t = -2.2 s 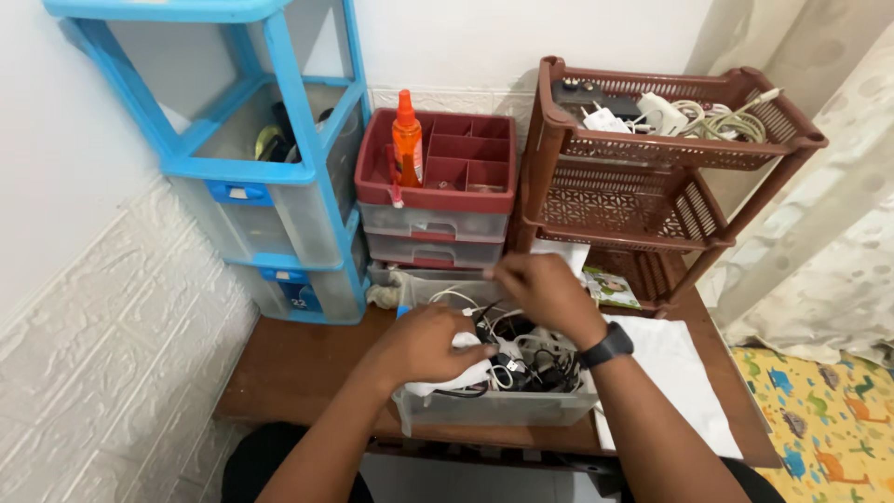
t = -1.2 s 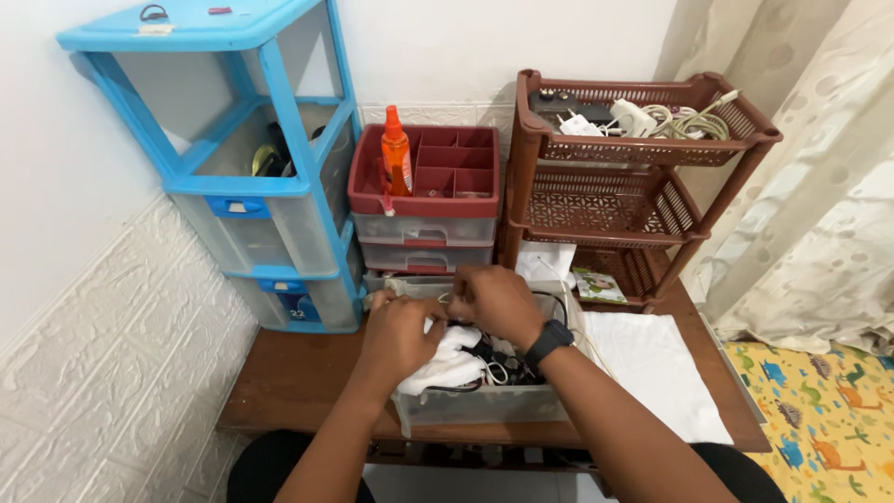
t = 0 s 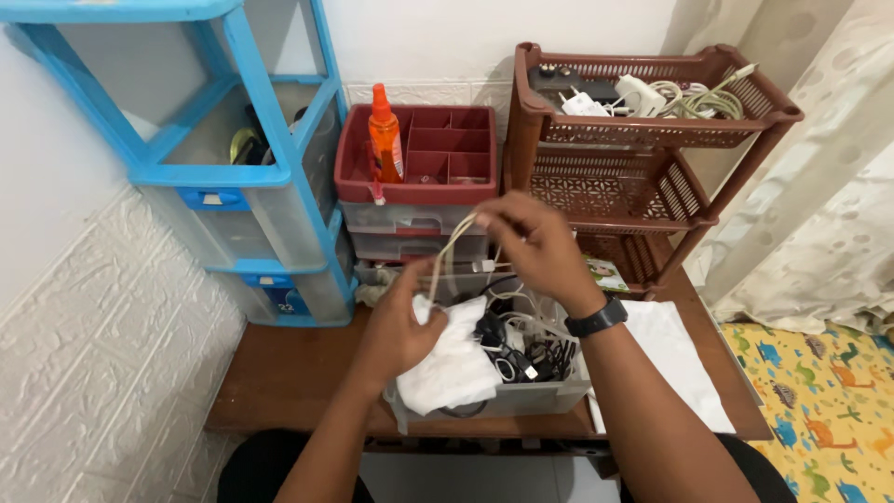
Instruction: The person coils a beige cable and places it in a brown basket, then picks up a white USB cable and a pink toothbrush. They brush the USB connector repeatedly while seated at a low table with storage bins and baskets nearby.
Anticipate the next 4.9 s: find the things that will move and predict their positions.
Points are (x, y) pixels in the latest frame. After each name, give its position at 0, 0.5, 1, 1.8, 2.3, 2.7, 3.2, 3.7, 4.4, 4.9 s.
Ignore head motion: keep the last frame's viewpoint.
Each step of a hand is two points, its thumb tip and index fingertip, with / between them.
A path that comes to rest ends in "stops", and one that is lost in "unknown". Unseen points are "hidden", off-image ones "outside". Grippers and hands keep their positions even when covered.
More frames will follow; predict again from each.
cream USB cable: (453, 240) (474, 279) (491, 306) (494, 189) (514, 173) (440, 185) (384, 279) (451, 261) (383, 146) (399, 160)
crumpled white cloth: (450, 363) (449, 356) (434, 356) (434, 356) (434, 356) (434, 356) (434, 356) (434, 356) (494, 342) (508, 330)
left hand: (444, 308)/(441, 264) (446, 300)/(440, 253) (472, 289)/(468, 246) (488, 241)/(499, 217) (465, 232)/(490, 219) (402, 209)/(422, 199) (385, 229)/(388, 219) (453, 233)/(464, 249) (369, 95)/(403, 111) (405, 200)/(416, 208)
right hand: (481, 223)/(475, 218) (484, 288)/(481, 273) (556, 274)/(554, 269) (529, 168)/(523, 163) (507, 212)/(531, 172) (449, 288)/(434, 243) (427, 246)/(416, 235) (487, 138)/(475, 121) (449, 279)/(450, 275) (474, 211)/(467, 219)

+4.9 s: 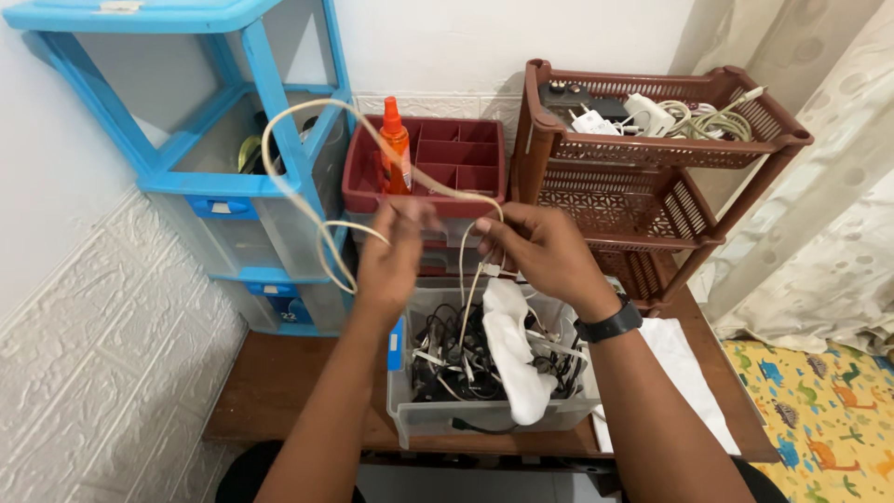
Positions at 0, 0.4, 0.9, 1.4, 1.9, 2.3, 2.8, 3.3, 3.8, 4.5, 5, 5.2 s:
cream USB cable: (412, 173) (448, 377) (428, 225) (428, 297) (512, 311) (628, 311) (475, 189) (474, 277) (447, 214) (459, 271) (452, 249) (455, 244)
crumpled white cloth: (514, 349) (514, 349) (532, 350) (511, 365) (511, 365) (519, 358) (479, 342) (472, 340) stops
left hand: (417, 214)/(427, 221) (475, 297)/(472, 305) (440, 213)/(441, 227) (432, 227)/(442, 244) (467, 264)/(457, 237) (485, 346)/(475, 320) (454, 350)/(464, 333) (464, 326)/(463, 270) (407, 202)/(431, 207) (478, 260)/(486, 251) (443, 239)/(438, 243) (442, 258)/(444, 237)
right hand: (485, 226)/(477, 233) (494, 227)/(488, 227) (479, 295)/(475, 249) (527, 193)/(496, 199) (596, 100)/(584, 97) (675, 92)/(630, 89) (534, 160)/(509, 177) (565, 115)/(527, 131) (530, 163)/(507, 167) (467, 201)/(456, 216) (462, 243)/(470, 217) (483, 206)/(483, 207)

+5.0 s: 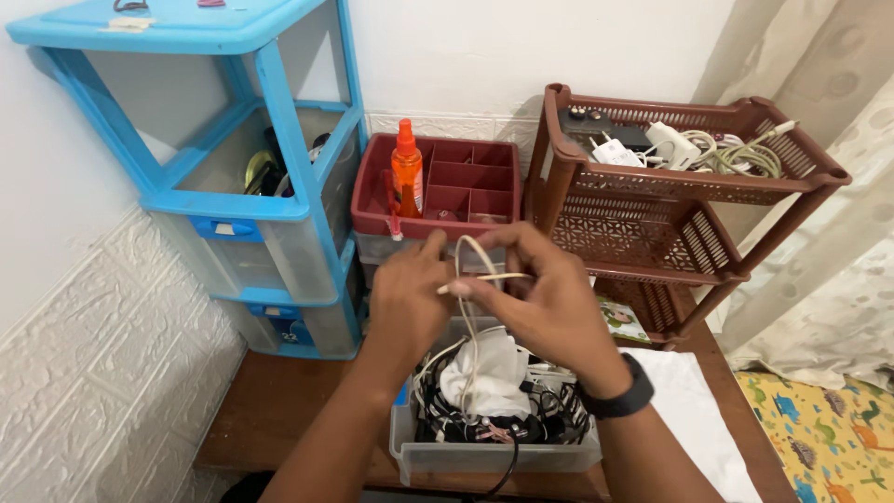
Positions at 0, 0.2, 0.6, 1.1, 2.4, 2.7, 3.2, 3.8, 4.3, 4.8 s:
cream USB cable: (467, 282) (470, 276) (472, 252) (478, 267) (482, 252) (478, 282) (466, 247) (472, 241) (440, 303) (499, 286)
left hand: (456, 270)/(451, 273) (455, 289)/(457, 267) (419, 213)/(409, 191) (412, 157)/(420, 130) (472, 253)/(481, 223) (481, 274)/(468, 234) (400, 249)/(417, 240) (412, 243)/(424, 209) (431, 252)/(457, 226) (492, 281)/(485, 238)
right hand: (480, 279)/(488, 250) (502, 240)/(502, 240) (528, 259)/(514, 263) (493, 305)/(470, 274) (515, 255)/(497, 209) (489, 252)/(480, 231) (531, 235)/(525, 233) (513, 259)/(507, 254) (521, 250)/(493, 242) (507, 255)/(494, 236)

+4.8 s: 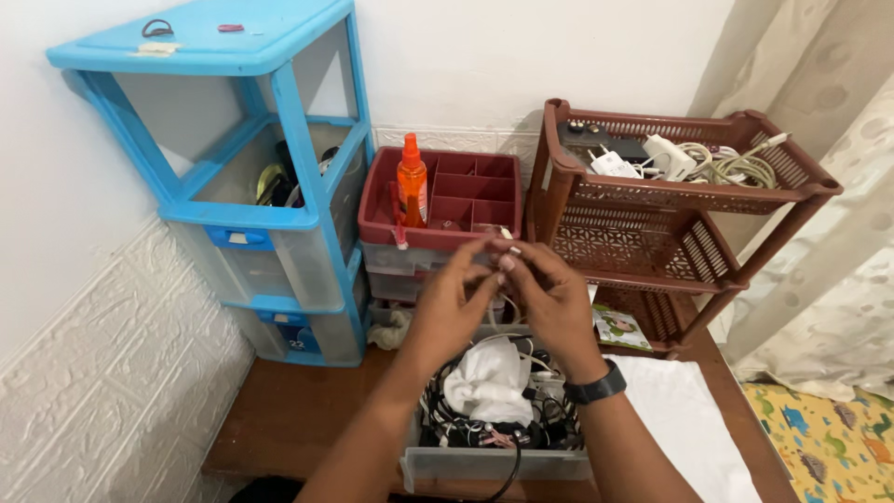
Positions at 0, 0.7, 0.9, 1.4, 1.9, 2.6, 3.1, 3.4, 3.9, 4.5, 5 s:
cream USB cable: (500, 291) (477, 299) (474, 305) (475, 302) (429, 299) (451, 311) (468, 328) (465, 332) stops
pink toothbrush: (397, 218) (397, 218) (397, 218) (397, 218) (376, 199) (492, 259) (491, 281) (482, 287) (489, 278) (487, 275) (481, 289)
left hand: (494, 285)/(487, 243) (473, 268)/(479, 264) (476, 270)/(479, 266) (465, 270)/(464, 257) (405, 266)/(399, 251) (421, 269)/(419, 249) (452, 285)/(456, 273) (459, 293)/(464, 273) (451, 294)/(459, 274) stops
right hand: (507, 260)/(495, 241) (489, 287)/(492, 278) (484, 291)/(489, 282) (497, 271)/(497, 270) (404, 241)/(381, 226) (518, 219)/(512, 205) (509, 301)/(499, 289) (498, 303)/(494, 292) (503, 295)/(500, 286) (504, 292)/(500, 281) (498, 308)/(494, 296)

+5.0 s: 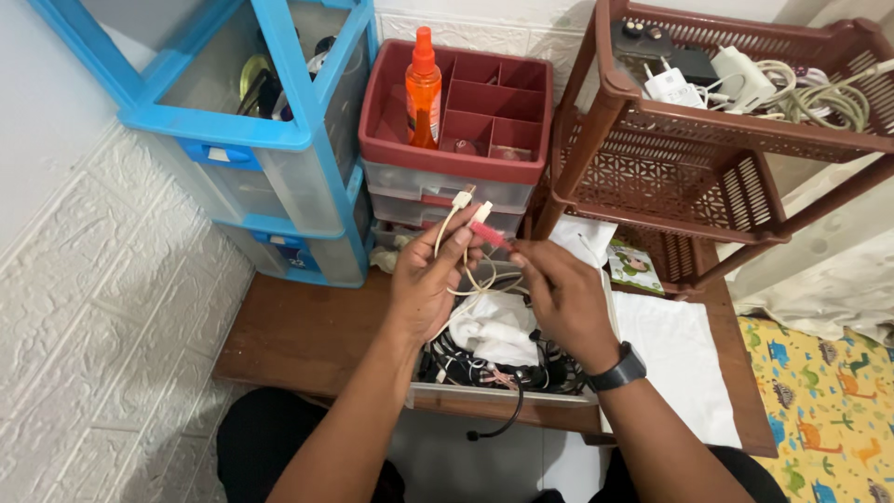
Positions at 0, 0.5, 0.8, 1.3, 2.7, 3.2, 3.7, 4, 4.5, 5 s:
pink toothbrush: (506, 245) (525, 224) (506, 243) (513, 236) (507, 244) (507, 242) (519, 230) (507, 242) (523, 234) (520, 232)
right hand: (518, 260)/(514, 245) (534, 237)/(531, 228) (519, 257)/(515, 244) (529, 252)/(521, 240) (521, 260)/(517, 246) (523, 258)/(517, 246) (530, 243)/(527, 231) (522, 256)/(516, 245) (531, 249)/(526, 234) (534, 249)/(528, 236)

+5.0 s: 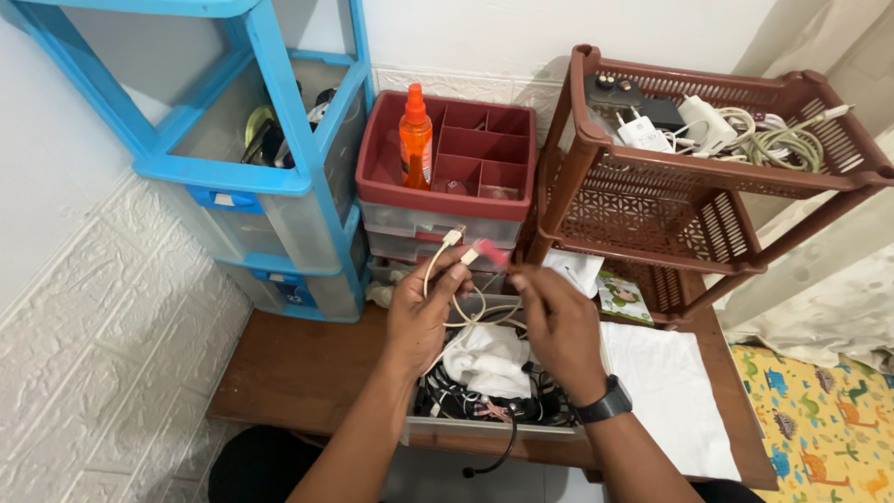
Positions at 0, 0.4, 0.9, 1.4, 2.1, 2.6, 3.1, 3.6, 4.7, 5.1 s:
cream USB cable: (465, 314) (463, 315) (463, 315) (463, 317) (460, 314) (469, 305) (463, 323) (457, 330) (455, 329) (450, 326)
pink toothbrush: (508, 267) (492, 275) (511, 266) (508, 266) (483, 265) (505, 260) (492, 270) (500, 266) (492, 275) (488, 279)
left hand: (460, 272)/(467, 251) (459, 272)/(463, 255) (446, 265)/(450, 248) (448, 269)/(454, 253) (446, 269)/(453, 250) (460, 270)/(459, 248) (460, 270)/(467, 258) (460, 275)/(464, 257) (449, 270)/(455, 248) (441, 267)/(446, 246)
right hand: (522, 282)/(516, 270) (505, 287)/(501, 275) (522, 277)/(519, 266) (518, 278)/(515, 267) (501, 282)/(499, 270) (518, 273)/(515, 267) (506, 280)/(504, 275) (514, 279)/(512, 271) (503, 289)/(506, 280) (509, 294)/(504, 275)

